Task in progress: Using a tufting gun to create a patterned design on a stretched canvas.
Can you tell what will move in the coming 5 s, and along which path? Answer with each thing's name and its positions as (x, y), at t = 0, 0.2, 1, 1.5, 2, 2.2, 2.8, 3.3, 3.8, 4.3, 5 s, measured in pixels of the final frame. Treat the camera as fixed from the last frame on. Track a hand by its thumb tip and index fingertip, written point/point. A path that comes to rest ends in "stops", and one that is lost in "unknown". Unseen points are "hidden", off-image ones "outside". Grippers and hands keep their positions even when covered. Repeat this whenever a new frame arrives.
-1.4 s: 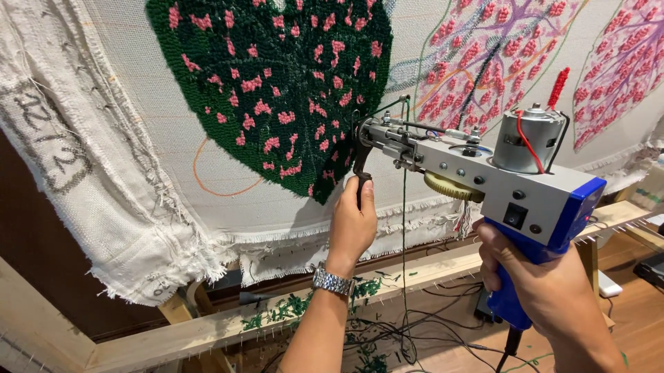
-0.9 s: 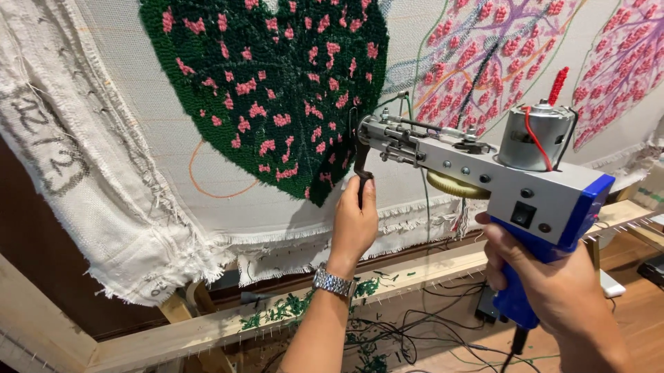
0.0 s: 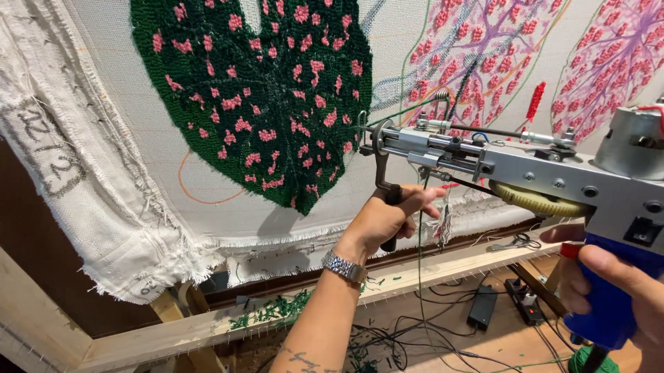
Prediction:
blue and silver tufting gun: (576, 193) (571, 192) (535, 188) (519, 188) (501, 190) (510, 193) (501, 192) (475, 190) (465, 191) (469, 190) (563, 183)
left hand: (433, 192)/(444, 196) (427, 189)/(441, 194) (410, 213)/(418, 221) (409, 203)/(414, 215) (409, 194)/(409, 199) (413, 195)/(413, 197) (411, 194)/(412, 196) (399, 189)/(400, 189) (393, 182)/(393, 180) (391, 178)/(391, 178) (429, 189)/(443, 190)
right hand: (588, 249)/(557, 240) (576, 248)/(548, 245) (542, 239)/(522, 237) (522, 239)/(524, 246) (498, 240)/(498, 238) (507, 244)/(502, 239) (499, 241)/(499, 240) (469, 240)/(468, 234) (454, 235)/(452, 233) (460, 237)/(459, 233) (574, 240)/(575, 252)

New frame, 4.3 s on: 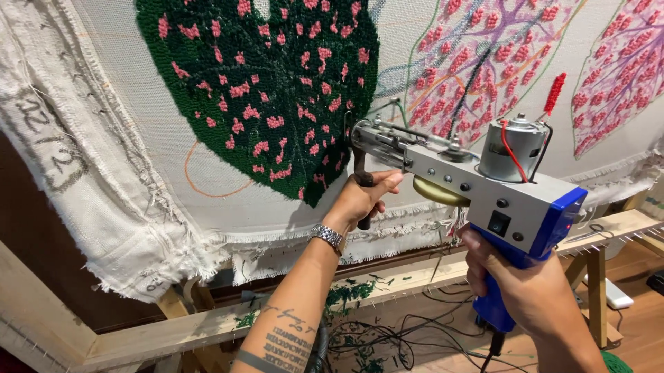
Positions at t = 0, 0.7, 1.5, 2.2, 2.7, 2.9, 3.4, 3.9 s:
blue and silver tufting gun: (480, 191) (584, 185) (555, 187) (505, 189) (483, 195) (477, 195) (479, 196) (479, 182)
left hand: (398, 177)/(398, 176) (439, 189)/(453, 191) (431, 207)/(439, 213) (423, 189)/(426, 194) (409, 182)/(410, 188) (408, 183)/(406, 185) (408, 181)/(405, 179) (414, 177)/(416, 173)
right hand: (471, 241)/(470, 236) (596, 246)/(596, 258) (566, 239)/(562, 239) (507, 240)/(503, 233) (472, 245)/(469, 240) (466, 243)/(464, 242) (471, 241)/(468, 238) (524, 223)/(517, 198)

